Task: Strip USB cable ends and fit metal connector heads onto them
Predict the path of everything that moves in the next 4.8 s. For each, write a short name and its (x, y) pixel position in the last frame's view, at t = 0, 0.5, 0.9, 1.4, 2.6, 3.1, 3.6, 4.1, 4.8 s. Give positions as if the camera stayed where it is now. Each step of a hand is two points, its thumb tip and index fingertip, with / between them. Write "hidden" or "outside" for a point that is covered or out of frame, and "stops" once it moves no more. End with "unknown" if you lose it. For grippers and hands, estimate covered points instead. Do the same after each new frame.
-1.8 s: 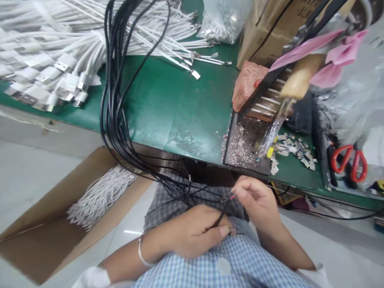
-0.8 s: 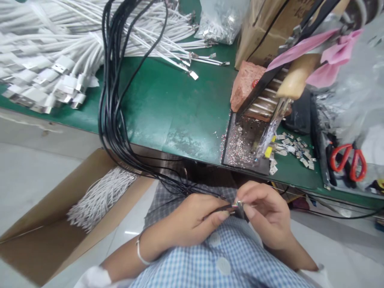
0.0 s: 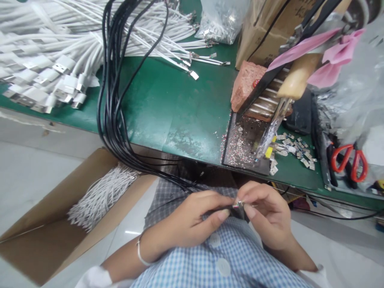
bundle of black cables: (111, 126) (112, 126) (112, 125) (117, 114) (123, 108) (122, 111) (120, 113) stops
short thin solder wire: (250, 206) (250, 205) (254, 196) (251, 177) (257, 170) (255, 169) (253, 169) (253, 173) (253, 183)
left hand: (229, 215)/(239, 207) (229, 209)/(234, 211) (229, 201)/(235, 202) (238, 180)/(241, 183) (245, 174)/(245, 183) (245, 174)/(245, 182) (244, 175)/(244, 183) (243, 176)/(245, 183) (240, 184)/(244, 189)
right hand: (247, 205)/(245, 206) (247, 204)/(245, 206) (260, 195)/(256, 200) (252, 184)/(258, 186) (255, 177)/(263, 180) (256, 177)/(261, 179) (255, 178)/(260, 181) (254, 180)/(261, 184) (257, 189)/(263, 195)

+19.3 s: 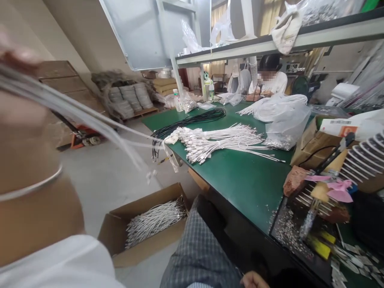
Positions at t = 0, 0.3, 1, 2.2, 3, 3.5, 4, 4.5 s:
small bunch of white USB cables: hidden (179, 213) (255, 276) (250, 257) (258, 243) (270, 228) (274, 218) (276, 214)
short thin solder wire: hidden (249, 265) hidden (280, 278) (305, 274) (309, 267) (309, 255) (310, 251)

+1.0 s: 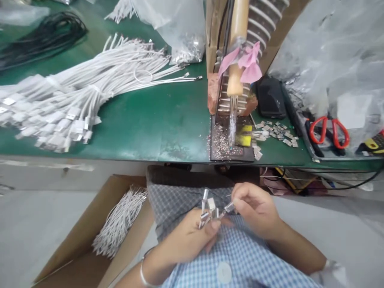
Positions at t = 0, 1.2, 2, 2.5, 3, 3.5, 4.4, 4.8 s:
small bunch of white USB cables: (208, 218) (201, 202) (201, 186) (205, 166) (205, 154) (205, 149) (203, 146) (204, 146)
short thin solder wire: hidden (226, 196) (240, 179) (240, 173) (239, 164) (239, 161) (238, 157) (239, 157)
left hand: (220, 221)/(233, 236) (221, 210)/(221, 220) (223, 195)/(219, 208) (227, 174)/(222, 183) (224, 166)/(223, 174) (224, 162)/(225, 168) (223, 159)/(225, 164) (224, 159)/(227, 165)
right hand: (236, 201)/(237, 211) (229, 198)/(236, 209) (246, 186)/(242, 181) (242, 179)/(246, 183) (241, 172)/(245, 175) (243, 167)/(247, 172) (243, 163)/(247, 169) (243, 163)/(247, 169)

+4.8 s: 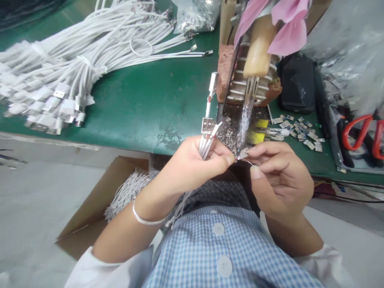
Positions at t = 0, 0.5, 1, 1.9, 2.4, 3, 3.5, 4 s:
left hand: (229, 162)/(231, 170) (227, 162)/(228, 168) (232, 161)/(222, 166) (231, 161)/(223, 164) (232, 161)/(223, 164) (231, 162)/(221, 167) stops

